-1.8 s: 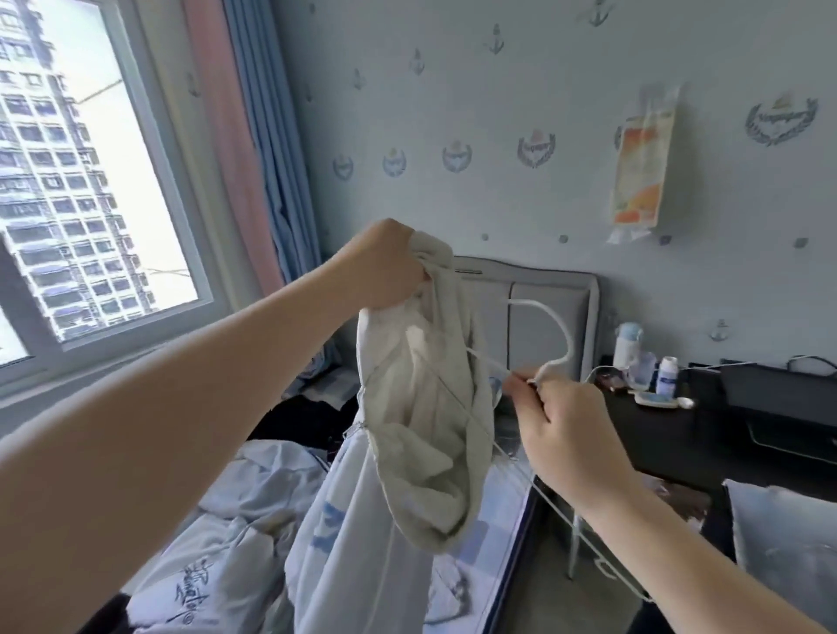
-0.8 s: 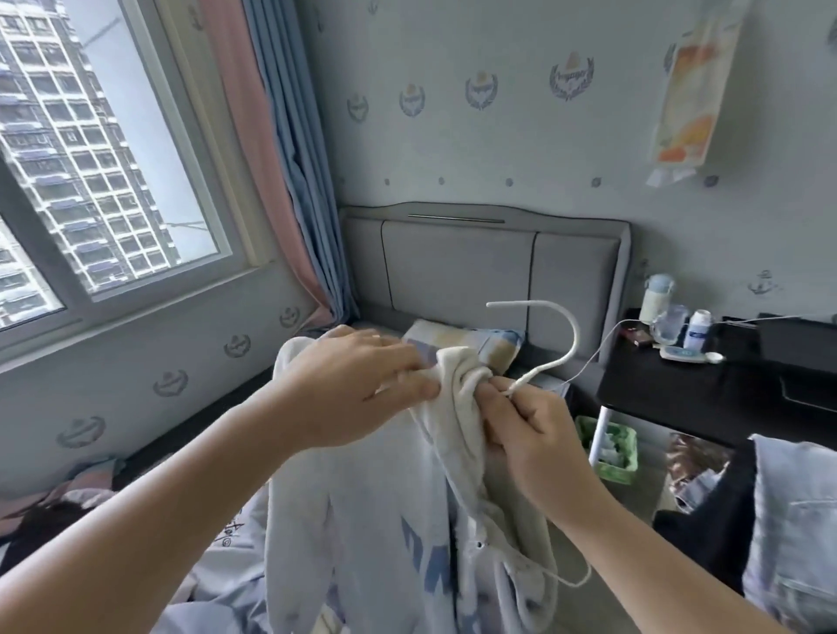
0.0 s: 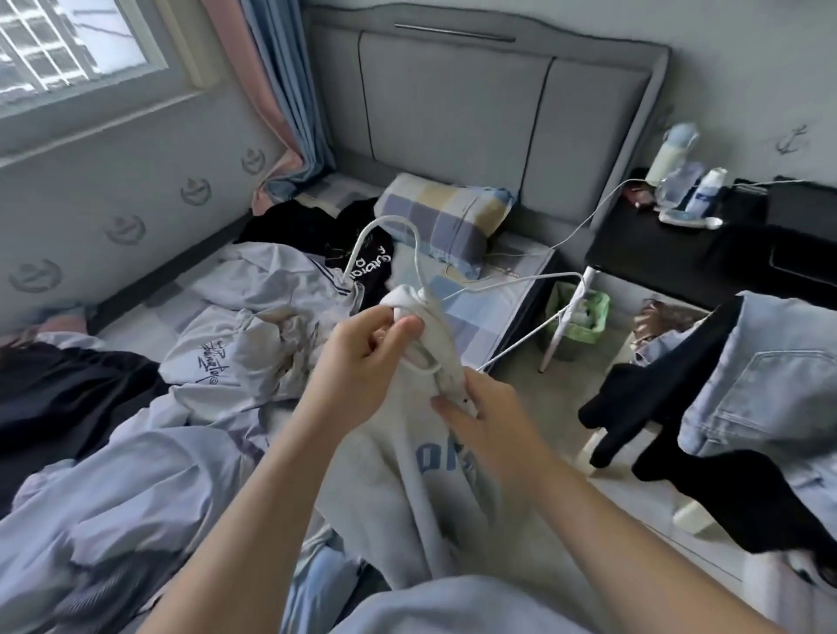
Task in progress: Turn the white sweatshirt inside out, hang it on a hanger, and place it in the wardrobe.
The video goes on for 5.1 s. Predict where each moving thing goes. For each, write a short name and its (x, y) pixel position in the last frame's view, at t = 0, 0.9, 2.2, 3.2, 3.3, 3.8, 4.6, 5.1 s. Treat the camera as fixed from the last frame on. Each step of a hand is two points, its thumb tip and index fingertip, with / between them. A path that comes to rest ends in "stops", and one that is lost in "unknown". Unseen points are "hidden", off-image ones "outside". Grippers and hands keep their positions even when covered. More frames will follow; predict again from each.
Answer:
white hooded sweatshirt with blue letters: (412, 457) (413, 476) (415, 473) (465, 455) (468, 455) (465, 482) (440, 416) (430, 447)
white wire hanger: (425, 294) (393, 349) (479, 356) (492, 368) (512, 350) (479, 358) (444, 339) (456, 352)
left hand: (414, 318)/(385, 354) (374, 365)/(367, 382) (444, 375)/(435, 399) (418, 320)/(434, 321) (424, 324)/(427, 326) (443, 361)/(432, 358) (418, 351)/(408, 370) (422, 361)/(399, 389)
right hand: (434, 397)/(435, 394) (526, 435)/(534, 439) (470, 385)/(485, 393) (473, 371)/(487, 403) (493, 344)/(495, 375) (455, 355)/(471, 394) (582, 327)/(543, 347) (511, 356)/(532, 383)

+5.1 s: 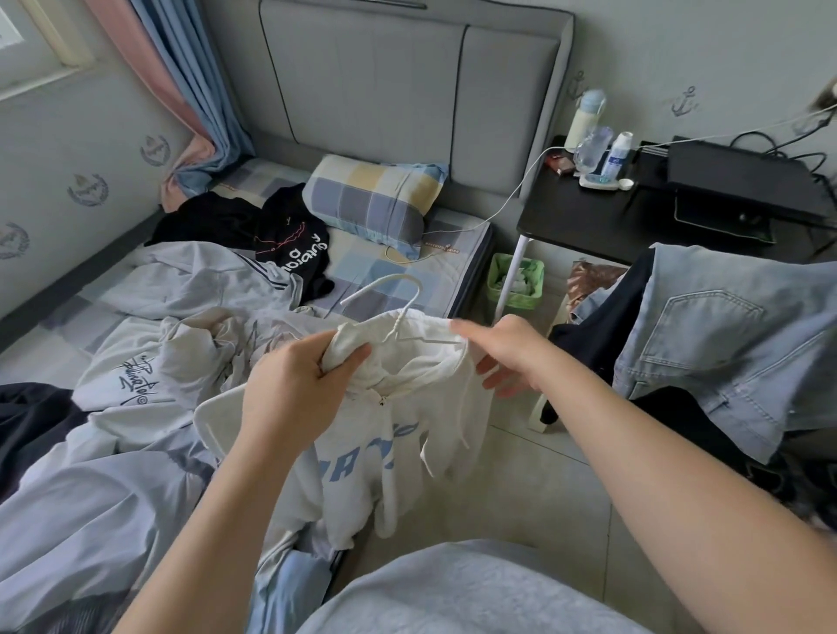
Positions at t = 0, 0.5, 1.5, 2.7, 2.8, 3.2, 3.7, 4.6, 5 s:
white hooded sweatshirt with blue letters: (379, 431) (390, 444) (399, 420) (502, 459) (533, 474) (663, 517) outside outside outside
white wire hanger: (394, 331) (393, 347) (429, 307) (612, 404) (648, 424) outside outside outside hidden
left hand: (360, 345)/(338, 377) (367, 361)/(338, 399) (337, 253)/(336, 275) (468, 352)/(468, 373) (498, 351)/(499, 373) (691, 360)/(686, 387) outside outside unknown
right hand: (451, 328)/(475, 353) (438, 323)/(452, 336) (406, 313)/(411, 337) (589, 399)/(589, 430) (618, 417)/(610, 441) (797, 479)/(781, 503) outside outside unknown

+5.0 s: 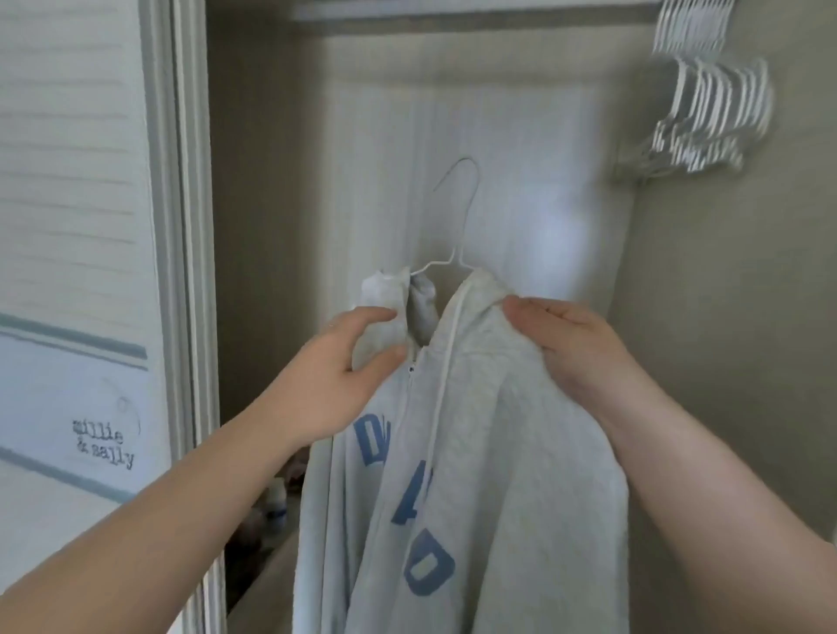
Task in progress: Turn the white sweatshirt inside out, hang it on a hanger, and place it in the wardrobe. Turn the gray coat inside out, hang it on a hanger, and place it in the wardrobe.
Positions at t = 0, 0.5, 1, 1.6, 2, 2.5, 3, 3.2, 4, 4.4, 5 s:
white hooded sweatshirt with blue letters: (464, 490) (408, 284) (400, 218) (375, 230) (365, 247) (304, 241) (225, 232) (201, 235) (228, 240) (228, 240) hidden
white wire hanger: (456, 256) (416, 61) (422, 37) (405, 59) (403, 62) (301, 65) (213, 67) (197, 68) (256, 75) hidden hidden
left hand: (405, 344)/(399, 307) (427, 203)/(399, 203) (379, 188)/(372, 189) (329, 192)/(328, 190) (303, 205)/(311, 199) (257, 187)/(270, 182) (223, 178)/(221, 172) (207, 168)/(203, 164) (247, 76)/(220, 3) outside unknown
right hand: (497, 300)/(493, 338) (429, 87)/(427, 119) (420, 51)/(428, 65) (374, 100)/(390, 107) (371, 105)/(372, 117) (304, 104)/(310, 115) (223, 117)/(223, 110) (198, 111)/(200, 108) (257, 75)/(271, 30) outside unknown

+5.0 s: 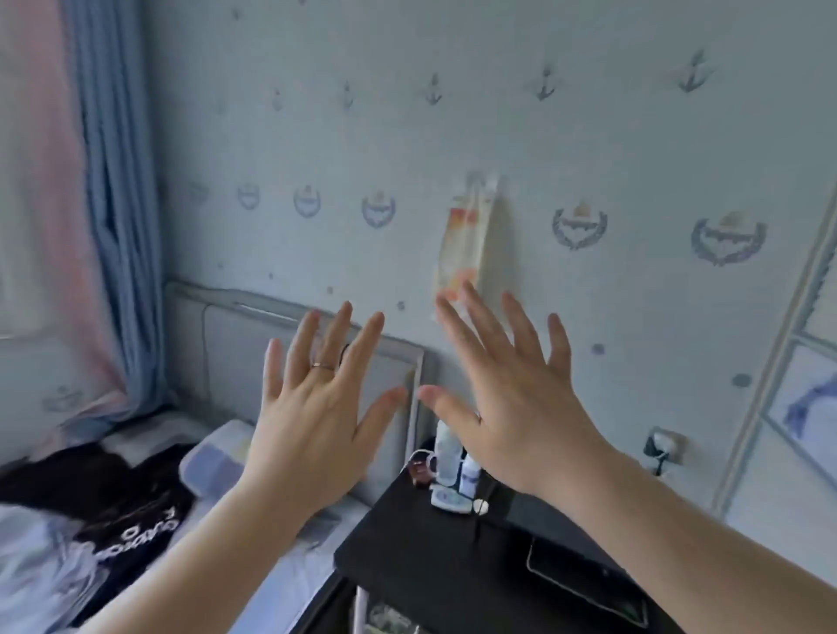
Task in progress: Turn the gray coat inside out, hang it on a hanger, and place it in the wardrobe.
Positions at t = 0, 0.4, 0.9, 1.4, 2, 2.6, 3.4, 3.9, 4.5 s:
left hand: (398, 380)/(373, 307) outside/(10, 579) outside outside outside unknown
right hand: (424, 380)/(443, 288) outside/(96, 536) outside outside outside outside outside outside outside

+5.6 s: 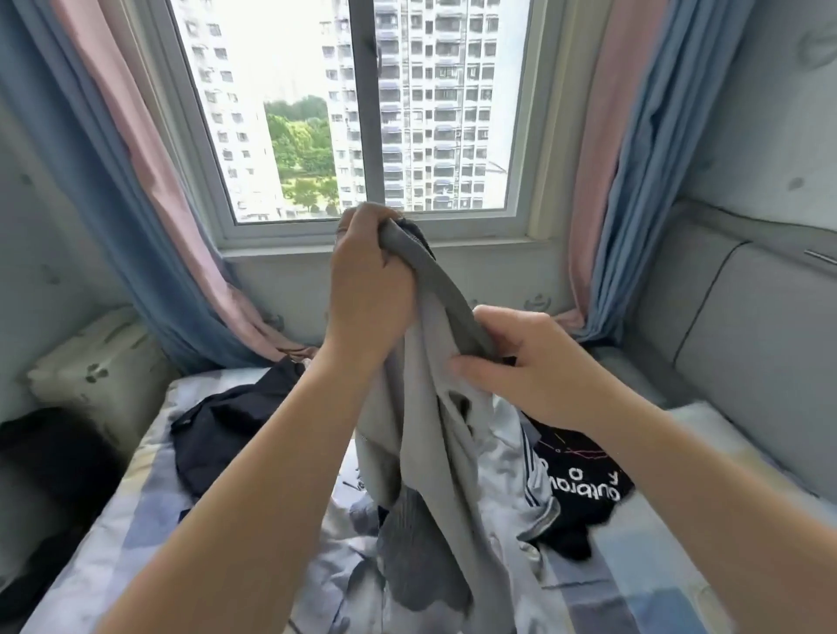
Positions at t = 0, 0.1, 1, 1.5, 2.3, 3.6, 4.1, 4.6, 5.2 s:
gray coat with ribbed trim and black lining: (425, 444) (467, 445) (551, 612) (514, 619) (564, 631) (551, 589) (546, 606) (526, 626) (540, 557)
left hand: (380, 262)/(403, 232) (400, 249)/(428, 216) (537, 516)/(523, 522) (483, 440)/(501, 446) (547, 479)/(544, 489) (562, 464)/(556, 487) (495, 430)/(517, 430) (519, 403)/(523, 408) (483, 364)/(490, 357)
right hand: (453, 366)/(480, 371) (478, 401)/(504, 402) (529, 480)/(535, 480) (545, 617)/(535, 600) (567, 459)/(575, 454) (591, 373)/(562, 378) (598, 400)/(587, 396) (547, 516)/(553, 524) (578, 503)/(575, 517)

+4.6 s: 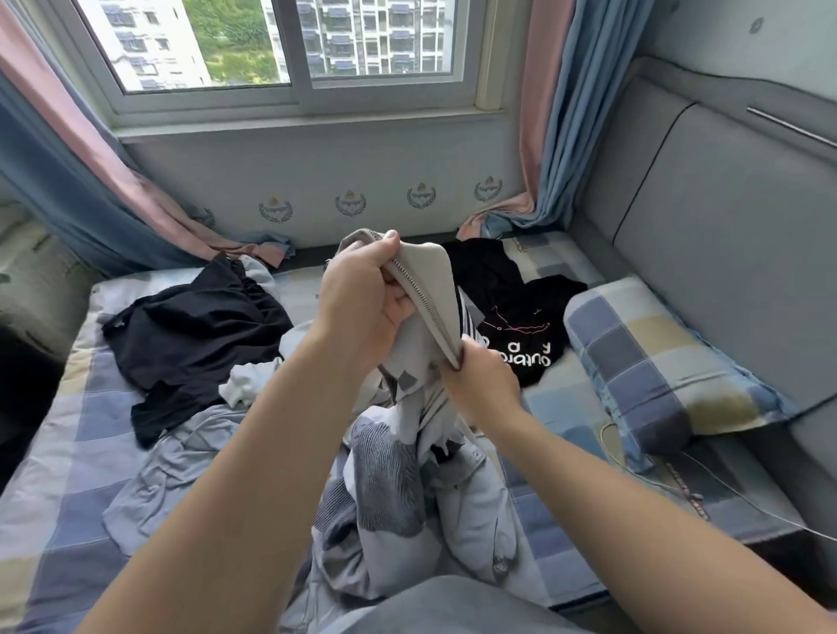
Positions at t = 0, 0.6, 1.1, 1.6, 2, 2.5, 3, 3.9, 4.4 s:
gray coat with ribbed trim and black lining: (405, 438) (429, 388) (453, 421) (430, 428) (404, 459) (431, 478) (414, 488) (420, 487) (410, 494)
left hand: (399, 240)/(402, 244) (366, 204)/(375, 198) (498, 380)/(455, 346) (386, 343)/(400, 343) (410, 364)/(413, 355) (375, 412)/(382, 411) (431, 376)/(413, 398) (391, 407)/(386, 404) (332, 440)/(355, 423)
right hand: (446, 359)/(452, 366) (478, 347)/(476, 360) (463, 228)/(451, 250) (512, 298)/(512, 299) (436, 372)/(431, 381) (526, 412)/(515, 407) (439, 410)/(435, 416) (502, 417)/(493, 418) (536, 441)/(519, 429)

